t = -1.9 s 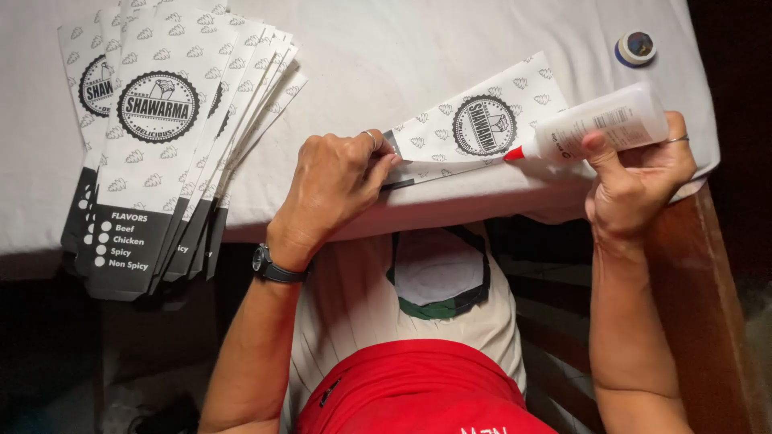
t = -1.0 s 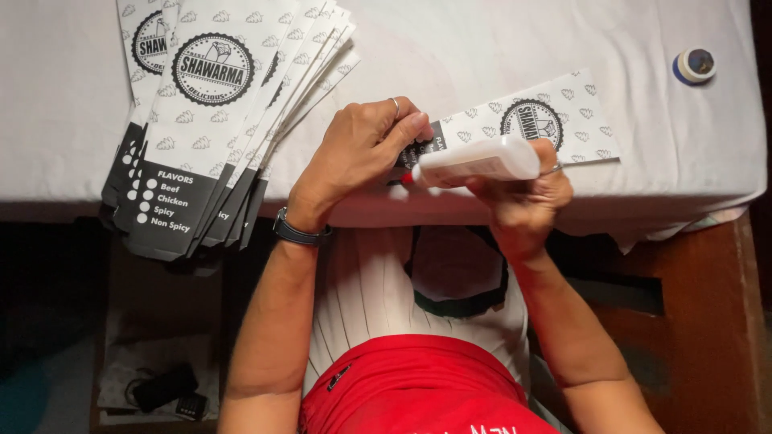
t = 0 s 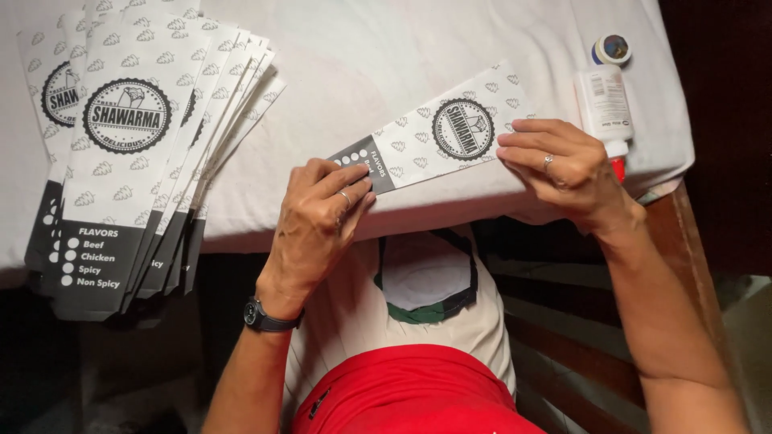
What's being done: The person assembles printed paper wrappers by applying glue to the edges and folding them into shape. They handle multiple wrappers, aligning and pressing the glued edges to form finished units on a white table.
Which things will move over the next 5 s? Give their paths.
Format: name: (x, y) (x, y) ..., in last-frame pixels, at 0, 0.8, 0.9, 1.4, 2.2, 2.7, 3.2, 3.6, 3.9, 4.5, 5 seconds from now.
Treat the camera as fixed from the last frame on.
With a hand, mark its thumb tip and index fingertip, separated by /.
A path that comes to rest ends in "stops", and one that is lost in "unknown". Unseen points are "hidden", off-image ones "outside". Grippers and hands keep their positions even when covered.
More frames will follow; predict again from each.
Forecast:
stack of shawarma wrappers: (139, 163) (139, 163) (139, 163) (139, 163) (139, 163) (115, 151) (140, 130) (144, 131) (137, 144) outside outside
printed shawarma wrapper: (437, 137) (435, 141) (432, 141) (430, 150) (266, 198) (173, 166) (166, 156) (190, 143) (212, 141) (198, 124) (202, 135)
left hand: (373, 191)/(371, 184) (376, 225)/(367, 158) (438, 166)/(448, 124) (398, 214)/(316, 149) (218, 257)/(162, 223) (52, 208)/(42, 197) (141, 189)/(44, 151) (153, 202)/(131, 178) (128, 208)/(85, 170) outside outside
right hand: (507, 157)/(499, 153) (469, 167)/(463, 86) (467, 168)/(461, 88) (472, 181)/(480, 74) (297, 137)/(287, 109) (175, 177)/(151, 134) (157, 230)/(169, 162) (217, 219)/(234, 135) (233, 212)/(245, 132) (210, 183)/(220, 132) (221, 199)/(223, 146)

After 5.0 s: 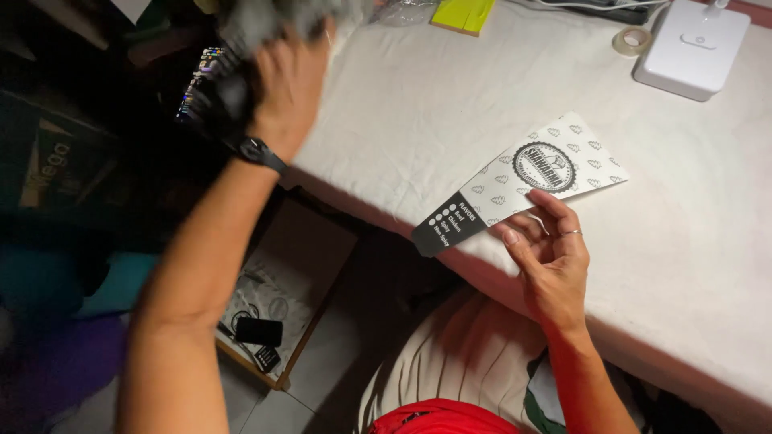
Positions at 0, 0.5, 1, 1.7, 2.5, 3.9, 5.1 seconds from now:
small round blue jar: outside outside outside outside outside outside (769, 38)
stack of shawarma wrappers: (271, 36) (320, 63) (320, 74) (340, 94) stops
printed shawarma wrapper: (526, 183) (512, 182) (486, 173) (568, 130) (585, 171) (630, 200) (634, 198)
left hand: (300, 53)/(311, 37) (338, 70)/(311, 27) (354, 110)/(340, 51) (462, 163)/(455, 128) (572, 244)/(573, 207) (620, 280)/(611, 233) (591, 272)/(612, 240)
right hand: (509, 233)/(535, 198) (517, 219)/(540, 196) (516, 188)/(533, 145) (623, 228)/(654, 212) outside outside outside

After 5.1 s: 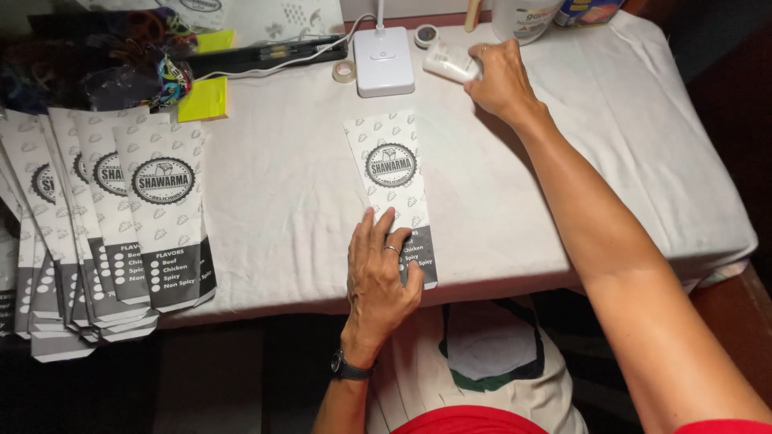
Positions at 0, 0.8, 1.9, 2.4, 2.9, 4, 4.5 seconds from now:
printed shawarma wrapper: (394, 195) (469, 182) (471, 182) (474, 181) (670, 154) (681, 170) (681, 170)
printed shawarma wrapper: (166, 211) (166, 211) (166, 211) (166, 211) (160, 218) (471, 181) (468, 183)
left hand: (410, 263)/(408, 230) (473, 284)/(469, 264) (472, 268)/(466, 265) (463, 274)/(464, 267) (150, 242)/(151, 244) (485, 281)/(479, 262) (475, 267)/(474, 260)
right hand: (470, 88)/(475, 47) (484, 276)/(483, 266) (492, 269)/(492, 264) (469, 261)/(461, 242) (685, 228)/(666, 204) (495, 275)/(494, 263) (495, 264)/(502, 263)

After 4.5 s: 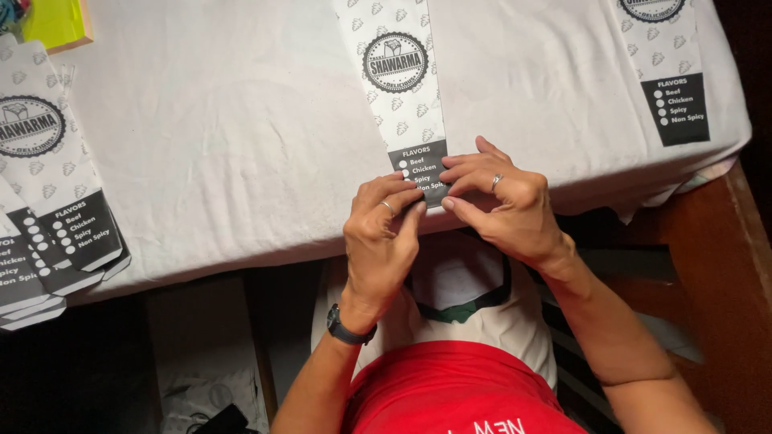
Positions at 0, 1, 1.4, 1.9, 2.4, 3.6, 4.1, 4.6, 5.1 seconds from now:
printed shawarma wrapper: (665, 54) (725, 38) (715, 41) hidden hidden (724, 62) (724, 62) (737, 51) (715, 54)
printed shawarma wrapper: (402, 99) (628, 43) (634, 41) (651, 55) stops
printed shawarma wrapper: hidden hidden hidden (40, 164) (292, 118) (487, 75) (489, 76) (567, 53) (598, 48)
printed shawarma wrapper: hidden hidden hidden hidden (221, 141) (335, 91) stops
left hand: (423, 202)/(421, 194) (625, 155)/(638, 122) (640, 158)/(648, 122) (159, 163)/(140, 129) (302, 175)/(252, 136) (514, 191)/(507, 178) (492, 183)/(506, 170) (569, 167)/(580, 139) (610, 149)/(611, 118)
right hand: (444, 196)/(451, 195) (709, 134)/(712, 110) (711, 128)/(711, 109) unknown

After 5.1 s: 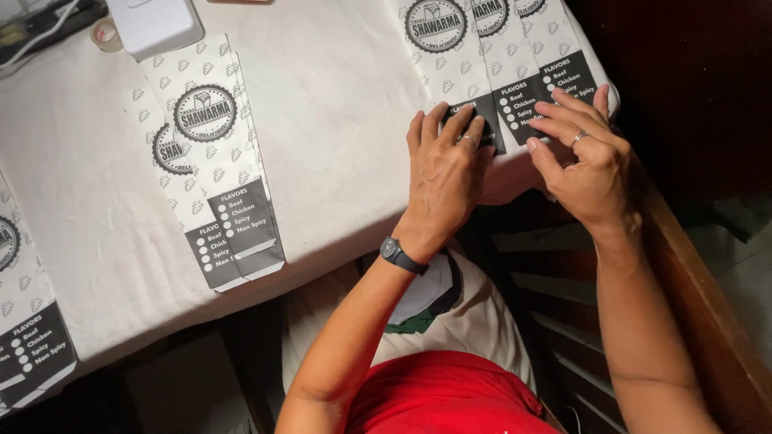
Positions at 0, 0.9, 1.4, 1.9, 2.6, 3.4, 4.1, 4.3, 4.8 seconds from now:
printed shawarma wrapper: (220, 147) (222, 148) (319, 117) (321, 120) (326, 119) (388, 89) stops
left hand: (487, 148)/(479, 120) (226, 244)/(222, 213) (256, 251)/(239, 213) (365, 226)/(355, 216) (349, 219)/(357, 201) (426, 192)/(432, 158) (433, 183)/(434, 148) (433, 179)/(436, 146) (434, 181)/(429, 153)
right hand: (533, 135)/(530, 122) (315, 241)/(292, 223) (368, 223)/(354, 194) (379, 219)/(375, 206) (384, 200)/(382, 200) (480, 154)/(478, 143) (479, 156)/(476, 145) (495, 149)/(489, 137) (486, 151)/(484, 143)

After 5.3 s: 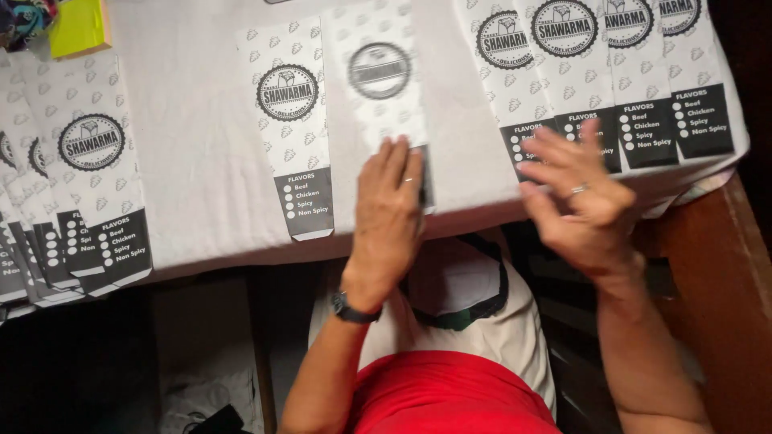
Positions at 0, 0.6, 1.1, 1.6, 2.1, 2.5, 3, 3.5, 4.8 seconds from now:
printed shawarma wrapper: (385, 106) (402, 105) (407, 107) (446, 92) (463, 91) stops
printed shawarma wrapper: (293, 130) (293, 130) (293, 130) (293, 130) (293, 130) (294, 128) (362, 109) (370, 112) (408, 105)
left hand: (406, 200)/(415, 149) (420, 215)/(416, 207) (410, 207)/(421, 196) (456, 201)/(466, 173) (476, 201)/(488, 167) (306, 219)/(318, 179) (395, 207)/(390, 196) (392, 215)/(391, 213) (407, 213)/(423, 184)
right hand: (523, 181)/(521, 171) (443, 209)/(444, 205) (450, 201)/(450, 198) (530, 176)/(533, 158) (527, 182)/(537, 160) (532, 176)/(535, 166) (417, 220)/(413, 203) (413, 209)/(419, 213) (481, 188)/(477, 174)

